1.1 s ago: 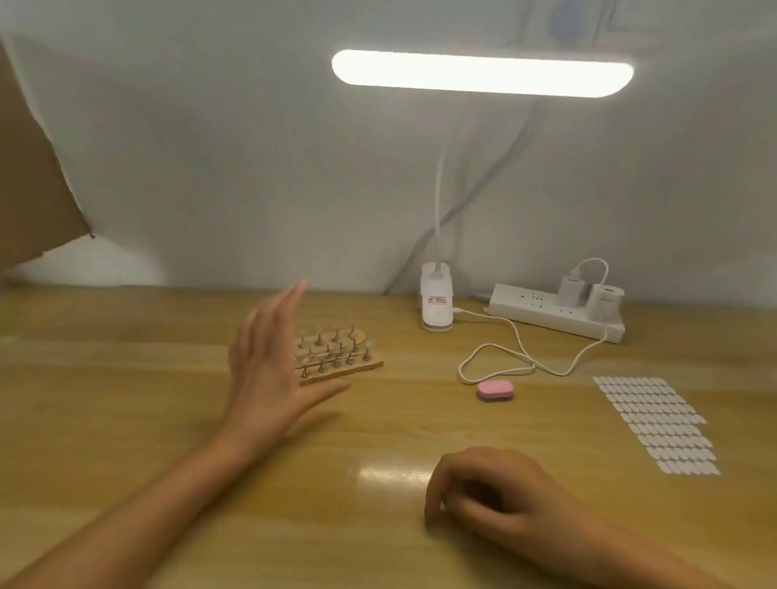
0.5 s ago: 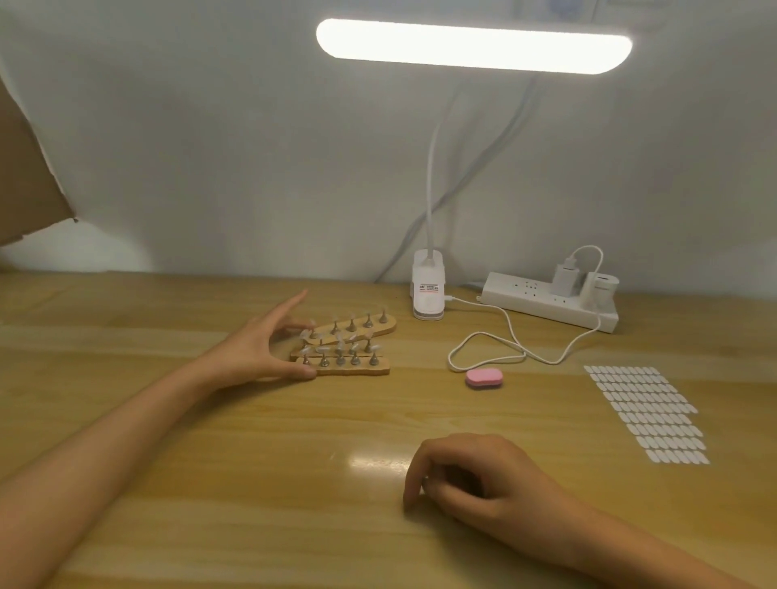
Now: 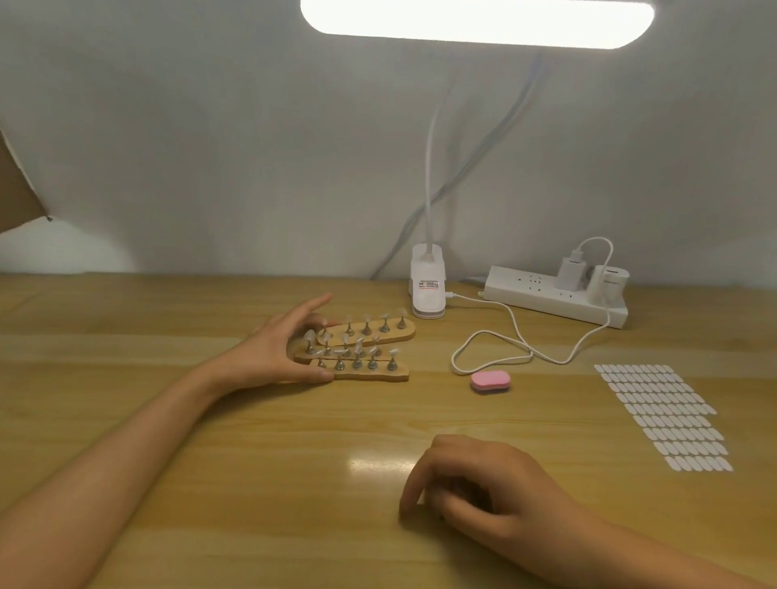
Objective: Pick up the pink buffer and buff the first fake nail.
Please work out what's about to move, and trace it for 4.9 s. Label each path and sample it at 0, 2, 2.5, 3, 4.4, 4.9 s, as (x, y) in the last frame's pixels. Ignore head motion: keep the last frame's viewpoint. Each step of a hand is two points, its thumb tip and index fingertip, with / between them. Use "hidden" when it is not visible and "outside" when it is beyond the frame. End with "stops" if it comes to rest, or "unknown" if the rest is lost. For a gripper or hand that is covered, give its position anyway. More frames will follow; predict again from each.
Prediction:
wooden nail stand with wavy edges: (362, 370) (387, 382) (434, 330) (441, 420) (466, 476) (466, 471)
sheet of white adhesive tabs: (664, 413) (277, 505) (262, 430) (247, 358) stops
pink oval nail buffer: (490, 381) (490, 381) (490, 381) (490, 381) (493, 375) (521, 362)
clear fake nail on metal peg: (322, 363) (351, 354) (382, 326) (401, 410) (417, 469) (415, 421)
clear fake nail on metal peg: (340, 362) (372, 365) (412, 323) (424, 408) (441, 467) (441, 459)
left hand: (337, 379)/(339, 293) (350, 366)/(335, 337) (394, 339)/(347, 310) (403, 431)/(380, 391) (421, 471)/(459, 410) (428, 422)/(436, 335)
right hand: (434, 489)/(401, 496) (255, 536)/(251, 490) unknown

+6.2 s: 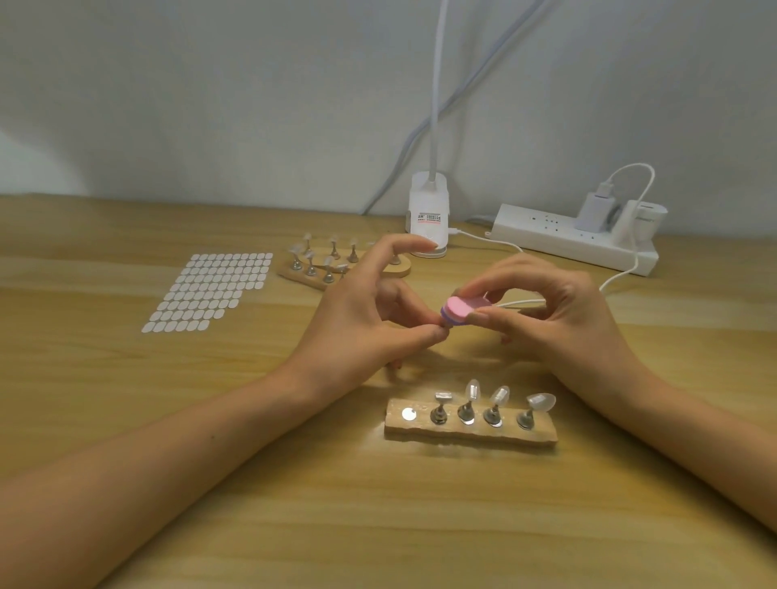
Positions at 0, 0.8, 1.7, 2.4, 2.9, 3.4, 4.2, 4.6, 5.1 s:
pink oval nail buffer: (465, 308) (462, 312) (461, 316) (465, 311) (457, 329) (455, 326) (459, 326) (467, 311) (458, 330)
left hand: (451, 333)/(439, 249) (457, 331)/(432, 262) (461, 338)/(432, 279) (456, 338)/(432, 283) (467, 339)/(436, 283) (463, 341)/(436, 285) stops

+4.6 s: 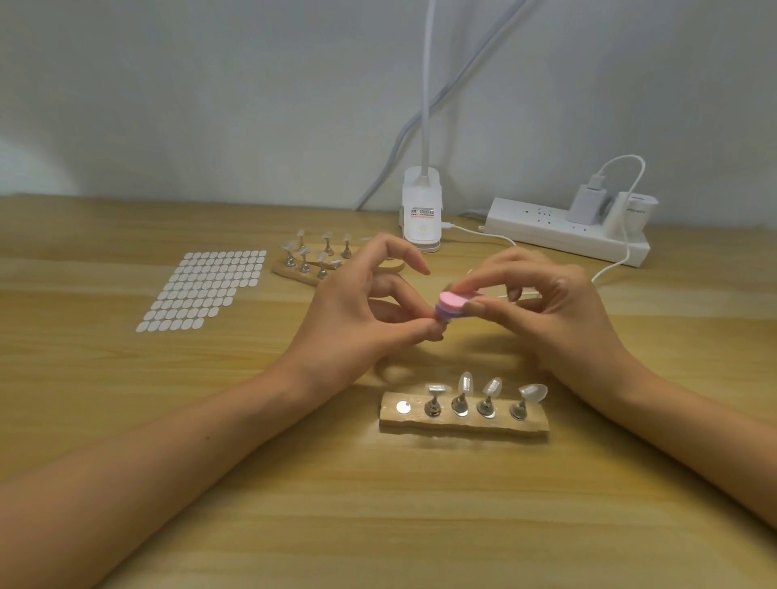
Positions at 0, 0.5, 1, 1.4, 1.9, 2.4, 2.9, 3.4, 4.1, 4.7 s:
pink oval nail buffer: (459, 304) (450, 322) (448, 319) (448, 322) (453, 310) (460, 300) (449, 320) (450, 313) (465, 290) (456, 307)
left hand: (451, 328)/(428, 273) (452, 329)/(430, 273) (457, 332)/(433, 274) (459, 329)/(434, 273) (453, 330)/(428, 278) (450, 332)/(427, 280) (454, 333)/(429, 279) (456, 331)/(431, 276) (452, 325)/(433, 277) (453, 321)/(427, 255)
right hand: (462, 305)/(449, 291) (455, 317)/(445, 299) (455, 317)/(443, 299) (456, 317)/(444, 298) (457, 314)/(445, 295) (462, 307)/(452, 291) (457, 315)/(444, 297) (452, 311)/(444, 298) (472, 292)/(463, 279) (462, 311)/(451, 288)

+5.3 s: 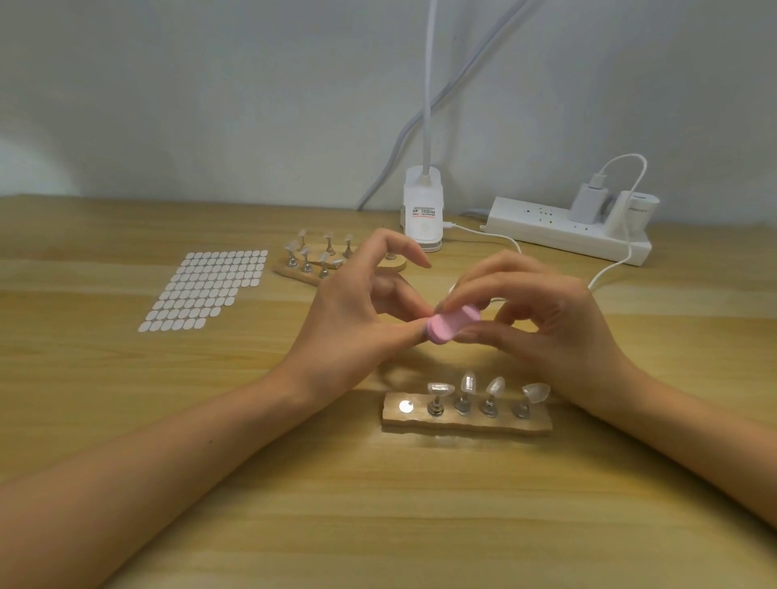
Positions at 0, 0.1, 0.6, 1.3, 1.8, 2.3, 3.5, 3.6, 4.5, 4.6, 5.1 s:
pink oval nail buffer: (452, 324) (461, 298) (454, 321) (458, 306) (462, 299) (458, 313) (457, 305) (460, 306) (472, 287) (455, 313) (454, 315)
right hand: (457, 321)/(448, 300) (463, 307)/(453, 289) (459, 319)/(449, 297) (460, 308)/(450, 288) (464, 299)/(455, 285) (459, 314)/(449, 293) (461, 311)/(454, 293) (461, 312)/(454, 292) (475, 293)/(470, 274) (459, 314)/(452, 293) (457, 312)/(450, 295)

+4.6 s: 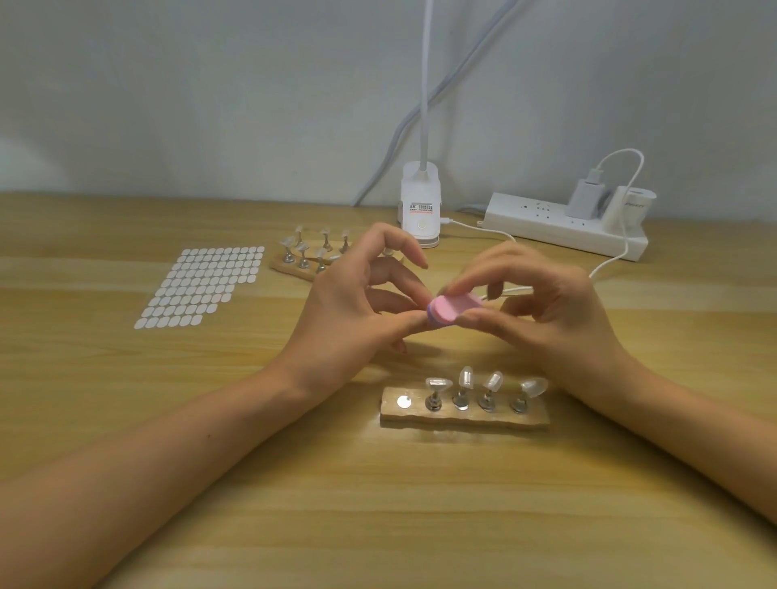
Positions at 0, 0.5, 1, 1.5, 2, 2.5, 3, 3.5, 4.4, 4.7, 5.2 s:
pink oval nail buffer: (453, 308) (452, 310) (454, 307) (458, 302) (463, 295) (469, 289) (464, 295) (465, 294) (470, 287) (471, 288) (475, 282)
clear fake nail on metal peg: hidden hidden hidden (436, 318) (441, 313) (442, 315) (441, 319) (441, 319) (399, 389) (406, 392) (383, 382)
clear fake nail on metal peg: (435, 395) (435, 395) (435, 395) (435, 395) (435, 395) (435, 395) (435, 395) (435, 395) (435, 395) (435, 395) (418, 389)
left hand: (452, 318)/(424, 266) (454, 320)/(420, 269) (464, 315)/(419, 272) (460, 317)/(419, 272) (451, 316)/(420, 278) (452, 318)/(424, 275) (447, 320)/(425, 278) (444, 323)/(426, 279) (425, 404)/(435, 310) (431, 407)/(440, 321) (409, 411)/(418, 311)
right hand: (457, 309)/(450, 288) (455, 307)/(448, 290) (453, 304)/(449, 287) (454, 307)/(450, 288) (459, 300)/(454, 285) (464, 295)/(459, 280) (462, 299)/(457, 284) (464, 298)/(456, 284) (471, 291)/(468, 279) (472, 294)/(466, 281) (477, 281)/(474, 278)

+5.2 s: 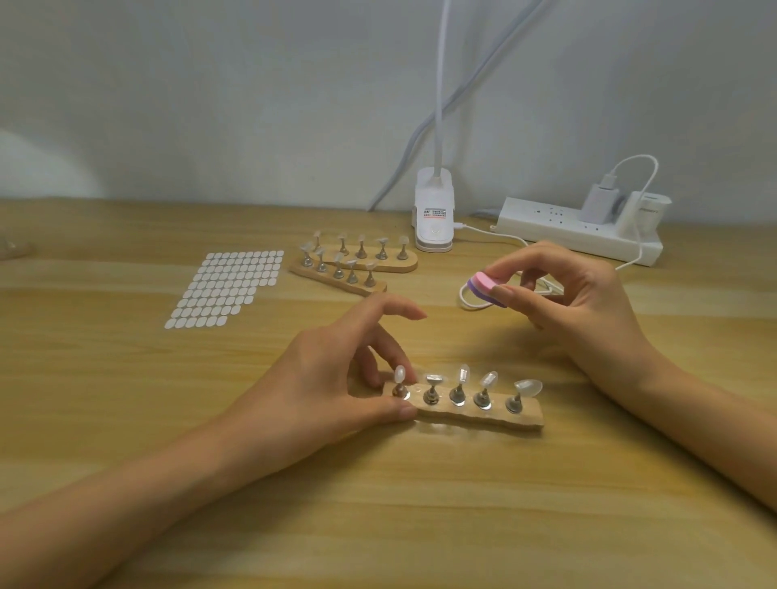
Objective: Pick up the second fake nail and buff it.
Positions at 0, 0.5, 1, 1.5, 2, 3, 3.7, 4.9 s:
pink oval nail buffer: (488, 288) (493, 281) (493, 282) (488, 287) (474, 297) (476, 295) (470, 310) (481, 287)
clear fake nail on metal peg: (432, 390) (431, 391) (432, 374) (450, 300) (453, 310) (451, 309) hidden (459, 304)
left hand: (423, 410)/(432, 315) (440, 400)/(460, 320) (451, 359)/(480, 275) (455, 308)/(444, 230) (458, 314)/(441, 254) (455, 312)/(433, 252) (459, 313)/(433, 255) (459, 310)/(427, 263)
right hand: (490, 286)/(487, 284) (495, 273)/(491, 271) (490, 275)/(483, 276) (490, 299)/(481, 278) (481, 303)/(470, 281) (477, 302)/(468, 279) (470, 313)/(461, 290) (478, 299)/(470, 274)

